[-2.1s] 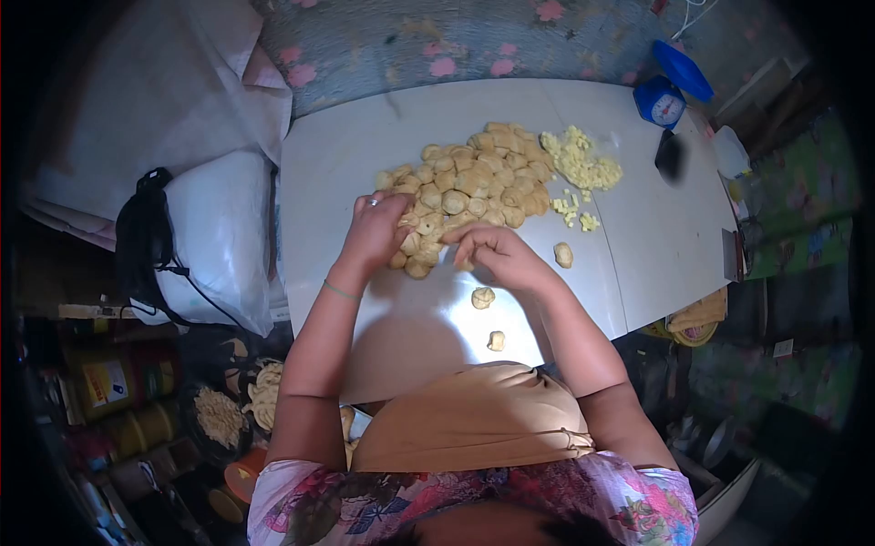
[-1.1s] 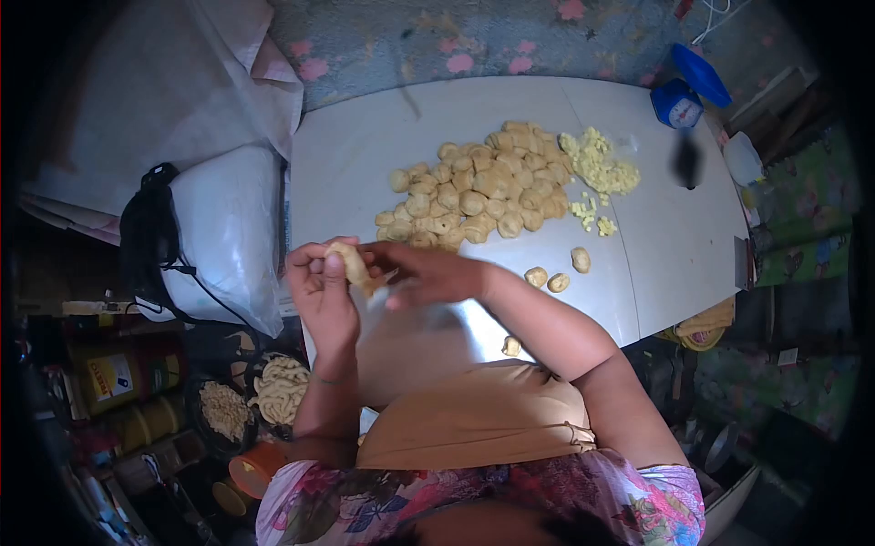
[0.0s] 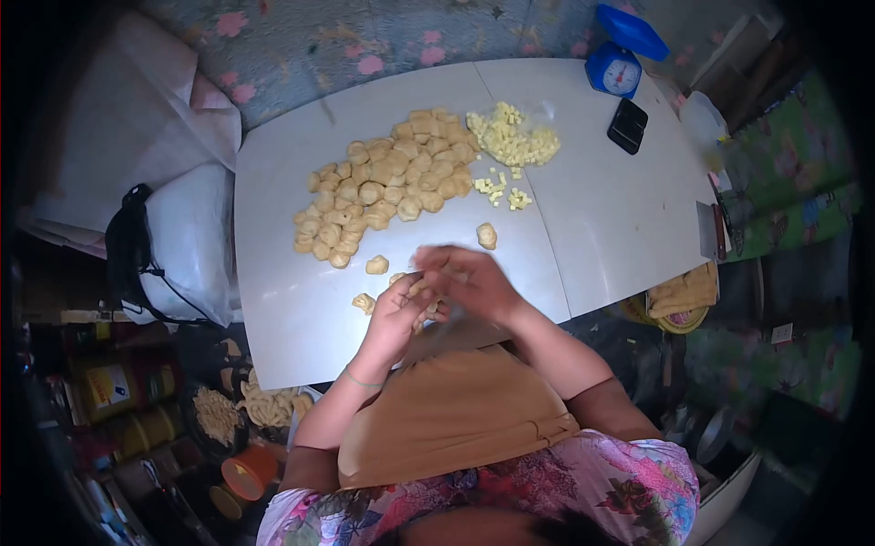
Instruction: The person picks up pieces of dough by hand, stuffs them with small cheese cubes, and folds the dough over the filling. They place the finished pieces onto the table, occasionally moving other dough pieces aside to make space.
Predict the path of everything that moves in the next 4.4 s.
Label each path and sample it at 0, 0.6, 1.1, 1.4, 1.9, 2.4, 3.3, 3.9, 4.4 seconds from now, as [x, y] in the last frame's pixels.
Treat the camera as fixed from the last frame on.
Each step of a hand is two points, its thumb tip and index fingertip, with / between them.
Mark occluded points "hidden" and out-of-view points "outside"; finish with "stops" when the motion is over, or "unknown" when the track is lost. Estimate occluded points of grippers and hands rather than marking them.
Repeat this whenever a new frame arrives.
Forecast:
dough piece: [421, 288] [430, 268] [432, 267] [417, 282] [355, 297] [378, 313] [373, 326] stops
dough piece: hidden hidden hidden hidden hidden hidden [382, 178] [351, 213] [356, 310]
small cheese cube: hidden [473, 233] [438, 272] hidden hidden hidden hidden hidden hidden
left hand: [425, 289]/[431, 269] [433, 275]/[438, 255] [432, 280]/[432, 263] [404, 293]/[405, 281] [308, 315]/[306, 298] [332, 321]/[328, 304] [371, 187]/[374, 163] [354, 200]/[353, 186] [367, 316]/[366, 302]
right hand: [436, 276]/[430, 265] [483, 238]/[485, 233] [443, 283]/[445, 270] [413, 302]/[411, 292] [369, 197]/[367, 192] [380, 211]/[370, 199] [390, 185]/[390, 161] [374, 227]/[392, 193] [433, 325]/[424, 312]

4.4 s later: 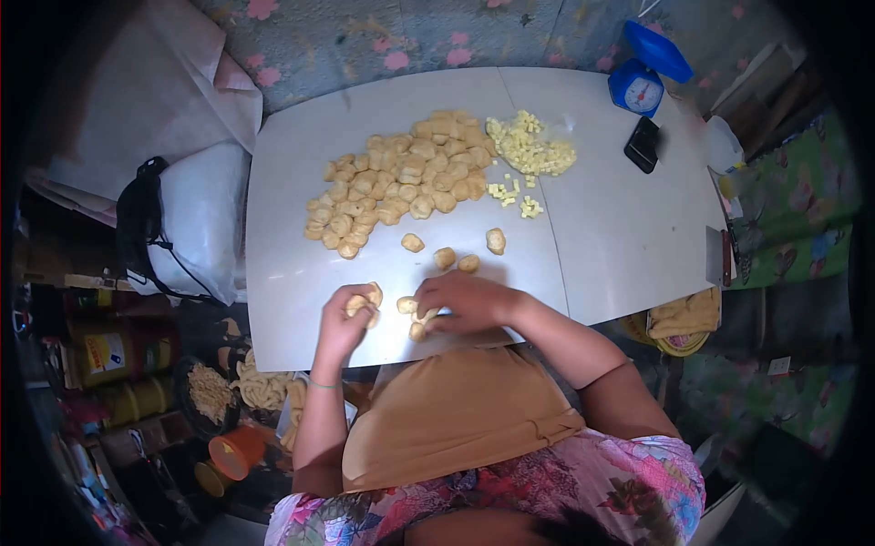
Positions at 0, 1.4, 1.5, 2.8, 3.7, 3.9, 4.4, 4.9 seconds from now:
dough piece: [360, 302] [440, 261] [441, 260] [446, 272] [428, 290] stops
left hand: [370, 309]/[371, 295] [463, 267]/[441, 247] [464, 267]/[442, 243] [470, 277]/[415, 230] [430, 295]/[421, 252] [402, 289]/[400, 261] [416, 234]/[414, 231] [418, 248]/[426, 249]
right hand: [435, 324]/[427, 309] [475, 249]/[472, 232] [470, 251]/[466, 239] [466, 258]/[452, 250] [468, 267]/[455, 257] [475, 269]/[461, 259] [502, 209]/[496, 204] [431, 252]/[419, 231]

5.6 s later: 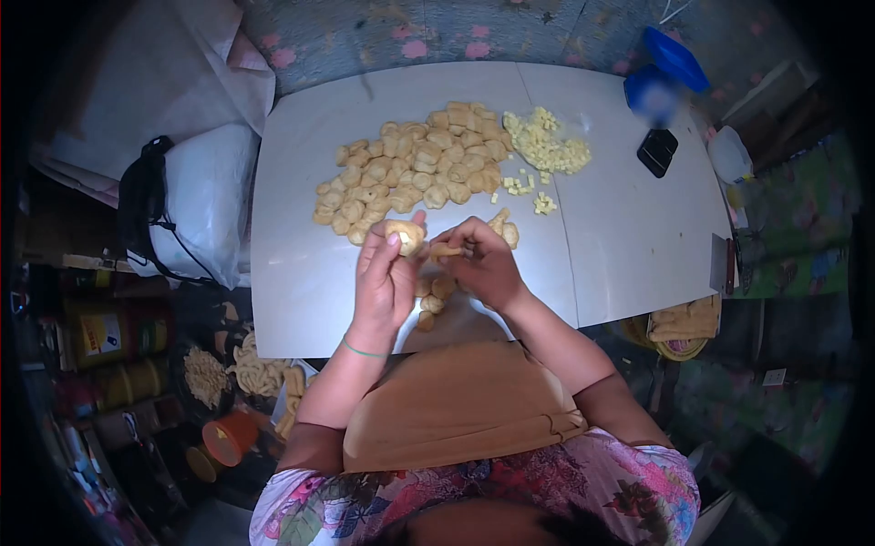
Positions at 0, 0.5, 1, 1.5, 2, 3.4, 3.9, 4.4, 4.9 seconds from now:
dough piece: [405, 236] [357, 241] [350, 262] [361, 292] stops
clump of dough pieces: hidden hidden hidden [365, 167] [373, 177] [465, 250] [509, 239] [517, 228] [528, 222]
left hand: [394, 236]/[393, 223] [359, 245]/[358, 226] [341, 254]/[347, 254] [359, 261]/[356, 241] [355, 180]/[361, 158] [450, 233]/[469, 226] [493, 224]/[512, 213] [533, 235]/[515, 196] [538, 240]/[524, 194]
right hand: [443, 261]/[439, 241] [482, 225]/[469, 217] [401, 255]/[399, 243] [374, 168]/[370, 135] [396, 177]/[386, 162] [532, 194]/[528, 188] [556, 200]/[554, 187] [533, 241]/[527, 204] [542, 234]/[534, 198]

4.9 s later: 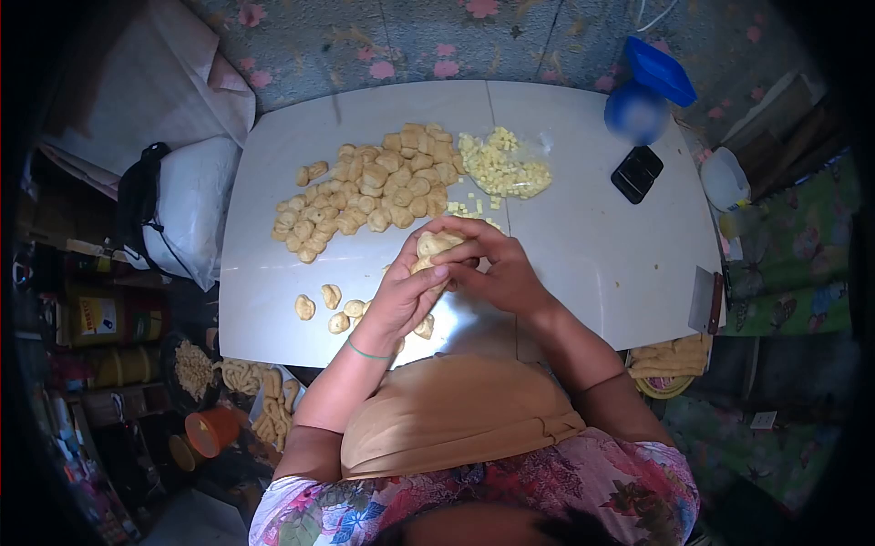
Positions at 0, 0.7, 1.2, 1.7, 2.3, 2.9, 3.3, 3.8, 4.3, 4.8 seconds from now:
clump of dough pieces: [435, 253] [435, 257] [433, 261] [432, 251] [402, 260] [404, 259] [411, 255] [415, 252] [419, 258] [417, 250]
dough piece: hidden [453, 250] [486, 245] [472, 275] [459, 304] stops
dough piece: hidden [423, 280] [416, 281] [432, 284] [441, 292] stops
left hand: [443, 271]/[440, 222] [432, 296]/[426, 215] [423, 285]/[433, 224] [416, 280]/[426, 222] [391, 249]/[400, 232] [392, 248]/[404, 234] [406, 247]/[408, 230] [405, 239]/[411, 229] [420, 236]/[429, 234] [397, 239]/[415, 229]
right hand: [450, 265]/[438, 227] [466, 262]/[450, 239] [486, 258]/[477, 235] [432, 297]/[426, 279] [455, 238]/[459, 232] [477, 210]/[475, 204] [479, 207]/[475, 199] [470, 208]/[463, 196] [434, 250]/[424, 225] [441, 270]/[423, 258]

